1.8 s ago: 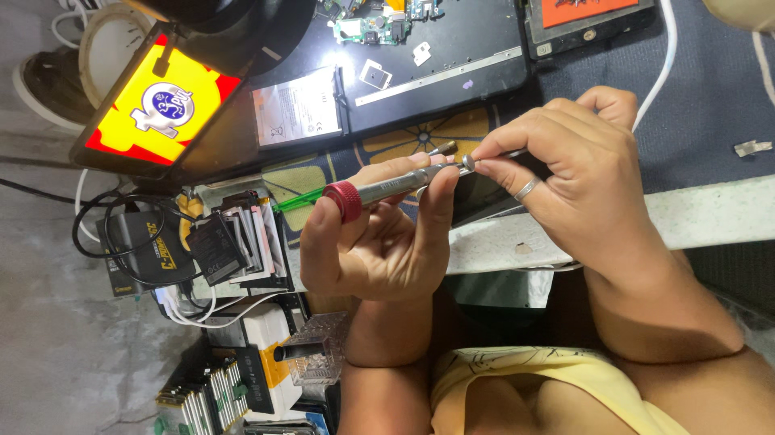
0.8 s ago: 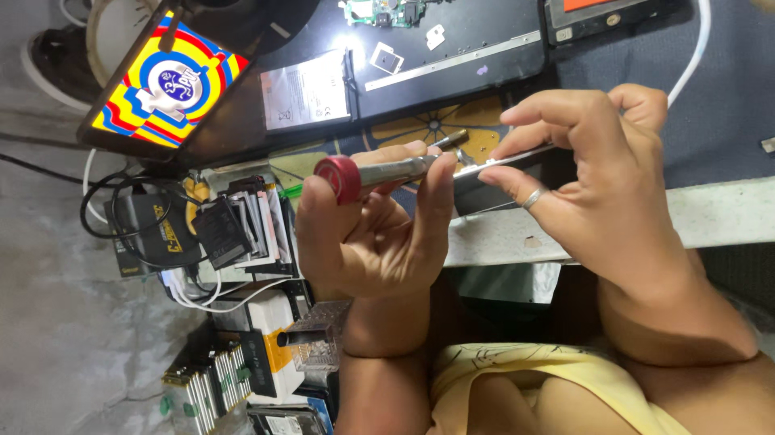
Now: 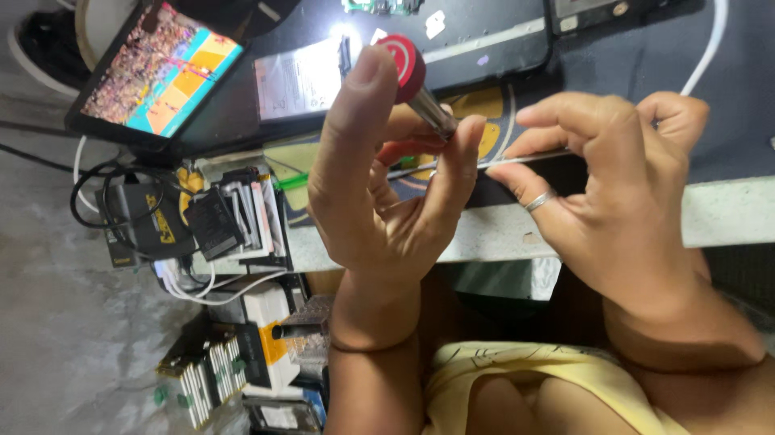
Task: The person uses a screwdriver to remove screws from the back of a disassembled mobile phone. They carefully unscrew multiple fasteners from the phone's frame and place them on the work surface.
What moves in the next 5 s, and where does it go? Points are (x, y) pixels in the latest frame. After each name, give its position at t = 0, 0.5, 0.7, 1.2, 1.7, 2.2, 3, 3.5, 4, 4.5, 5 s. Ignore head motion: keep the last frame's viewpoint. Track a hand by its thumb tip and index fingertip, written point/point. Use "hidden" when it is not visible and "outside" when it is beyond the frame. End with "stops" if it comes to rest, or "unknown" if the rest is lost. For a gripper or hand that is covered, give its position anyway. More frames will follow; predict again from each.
silver screwdriver with red cap: (429, 108) (428, 110) (431, 110) (432, 110) (433, 111) (439, 121) (443, 139) (431, 123) (438, 136) (433, 131) (425, 124)
disassembled phone frame with screen: (506, 162) (492, 161) (492, 161) (491, 163) (490, 162) (486, 162) (490, 166) (469, 167) (472, 168) (469, 168) (466, 167)
left hand: (478, 124)/(378, 69) (474, 122)/(390, 68) (474, 122)/(395, 67) (473, 121)/(400, 66) (474, 120)/(404, 67) (476, 129)/(416, 82) (483, 145)/(424, 96) (468, 139)/(407, 97) (471, 144)/(420, 106) (459, 144)/(413, 108) (453, 143)/(405, 99)
right hand: (495, 163)/(546, 113) (497, 161)/(506, 150) (498, 162)/(506, 151) (492, 161)/(507, 153) (493, 164)/(504, 151) (491, 164)/(496, 148) (498, 169)/(507, 173) (479, 166)/(482, 156) stops

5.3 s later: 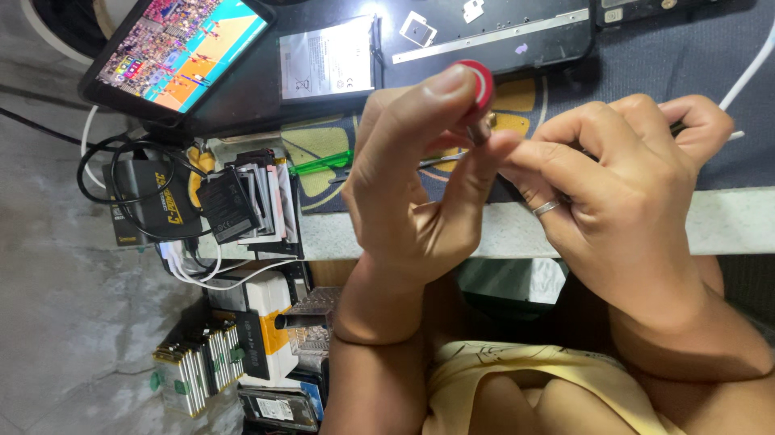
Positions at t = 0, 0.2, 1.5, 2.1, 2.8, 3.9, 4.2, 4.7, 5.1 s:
silver screwdriver with red cap: (478, 127) (469, 119) (500, 136) (471, 159) (460, 205) (434, 205) (426, 174) (413, 164) (481, 134)
disassembled phone frame with screen: (503, 166) (494, 167) hidden (505, 175) (551, 187) (553, 185) (552, 194) (544, 203) (540, 236)
left hand: (506, 140)/(462, 96) (498, 134)/(448, 88) (510, 142)/(476, 117) (455, 174)/(453, 151) (466, 205)/(469, 184) (463, 224)/(449, 187) (453, 179)/(441, 146) (441, 164)/(376, 139) (497, 134)/(461, 119)
right hand: (504, 163)/(517, 157) (511, 165)/(513, 160) (521, 163)/(523, 162) (512, 176)/(519, 168) (570, 199)/(589, 154) (581, 189)/(593, 160) (582, 202)/(589, 180) (582, 226)/(580, 208) (586, 267)/(574, 256)

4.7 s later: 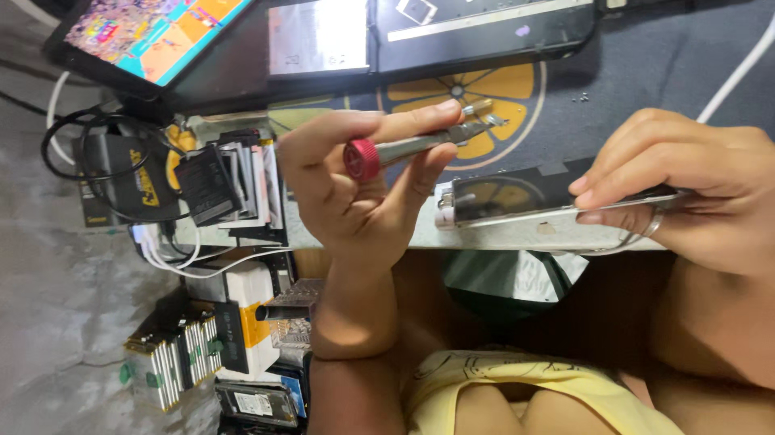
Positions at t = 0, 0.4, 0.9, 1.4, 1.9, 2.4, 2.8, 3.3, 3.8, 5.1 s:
silver screwdriver with red cap: (418, 145) (491, 115) (532, 122) (509, 107) (453, 118) (454, 131) (454, 134) (460, 136) (464, 136) (501, 102)
disassembled phone frame with screen: (551, 193) (546, 228) (549, 224) (554, 217) (554, 166) (549, 155) stops
left hand: (447, 147)/(378, 115) (508, 116)/(472, 97) (526, 121)/(507, 123) (503, 115)/(465, 107) (430, 139)/(378, 140) (438, 141)/(387, 145) (440, 145)/(388, 147) (442, 148)/(390, 150) (443, 152)/(388, 144) (522, 115)/(421, 78)
right hand: (590, 218)/(591, 199) (593, 261)/(581, 249) (598, 266)/(579, 258) (607, 248)/(600, 229) (589, 154)/(600, 132) (587, 112)/(601, 84) (573, 111)/(586, 100) (574, 111)/(586, 100) (580, 107)/(589, 97) (571, 117)/(590, 101)

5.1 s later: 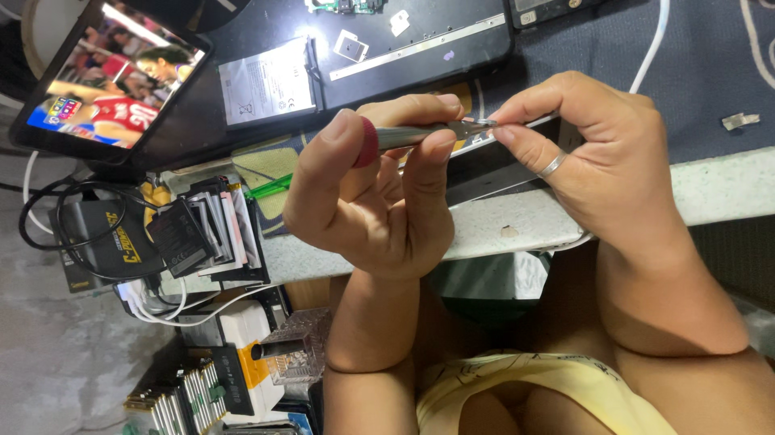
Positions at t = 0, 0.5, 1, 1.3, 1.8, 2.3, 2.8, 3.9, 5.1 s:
silver screwdriver with red cap: (415, 134) (417, 137) (413, 139) (412, 139) (407, 141) (406, 141) (409, 141) (404, 134) (392, 129)
left hand: (441, 141)/(340, 126) (442, 142)/(346, 127) (437, 146)/(336, 133) (437, 146)/(336, 133) (432, 149)/(321, 134) (432, 146)/(324, 138) (440, 144)/(339, 140) (437, 137)/(328, 131) (424, 130)/(326, 122)
right hand: (496, 132)/(510, 117) (500, 134)/(509, 118) (496, 134)/(508, 116) (496, 136)/(508, 119) (501, 132)/(510, 116) (508, 130)/(507, 117) (517, 127)/(515, 118) (514, 132)/(509, 119) (510, 136)/(509, 119)

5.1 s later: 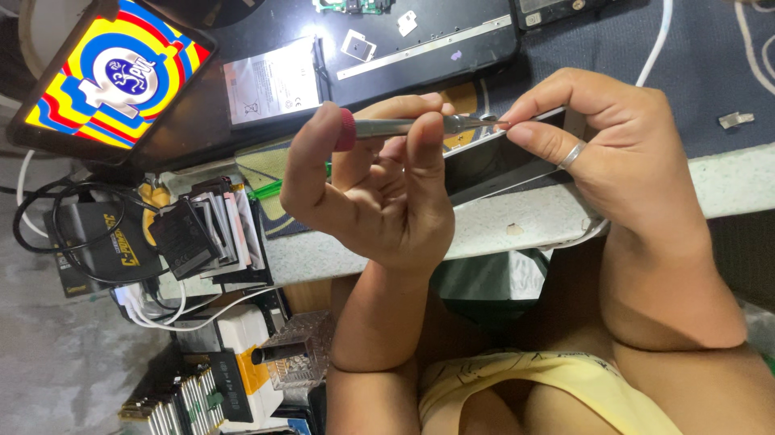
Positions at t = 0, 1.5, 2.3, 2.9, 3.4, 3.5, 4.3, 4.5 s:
silver screwdriver with red cap: (402, 127) (401, 127) (415, 131) (410, 134) (387, 141) (407, 138) (404, 152) (418, 145)
disassembled phone frame with screen: (494, 166) (495, 163) (496, 164) (497, 166) (500, 179) (500, 184) (493, 176) (494, 175)
left hand: (433, 128)/(338, 118) (432, 123)/(331, 119) (444, 130)/(341, 121) (440, 134)/(339, 126) (435, 143)/(308, 126) (432, 132)/(318, 113) (449, 145)/(394, 135) (459, 142)/(407, 128)
right hand: (514, 136)/(514, 119) (516, 131)/(519, 125) (513, 141)/(516, 128) (506, 146)/(509, 118) (509, 169)/(551, 124) (509, 174)/(549, 131) (510, 162)/(551, 128) (510, 163)/(552, 130)

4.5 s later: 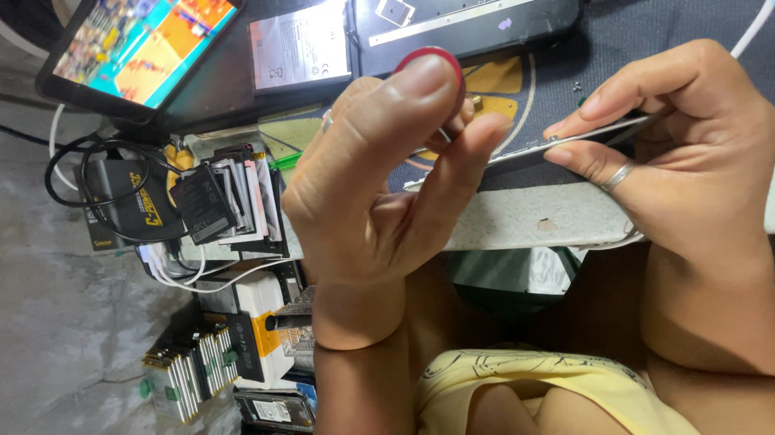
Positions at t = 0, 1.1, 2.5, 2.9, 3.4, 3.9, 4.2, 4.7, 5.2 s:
silver screwdriver with red cap: (446, 124) (457, 121) (468, 134) (474, 138) (454, 114) (489, 125) (444, 106) (464, 126) (461, 134)
disassembled phone frame with screen: (533, 162) (533, 157) (539, 146) (536, 155) (531, 153) (536, 151) (531, 152) stops
left hand: (496, 123)/(432, 103) (497, 128)/(460, 87) (517, 149)/(462, 95) (512, 154)/(458, 98) (478, 115)/(411, 52) (499, 144)/(450, 89) (482, 113)/(418, 54) (489, 143)/(432, 86) (476, 149)/(410, 93)
right hand: (554, 149)/(611, 112) (553, 149)/(609, 116) (554, 145)/(604, 113) (554, 145)/(606, 117) (556, 147)/(598, 120) (557, 141)/(606, 124) (554, 144)/(594, 130) (551, 147)/(594, 130) (554, 148)/(598, 136)

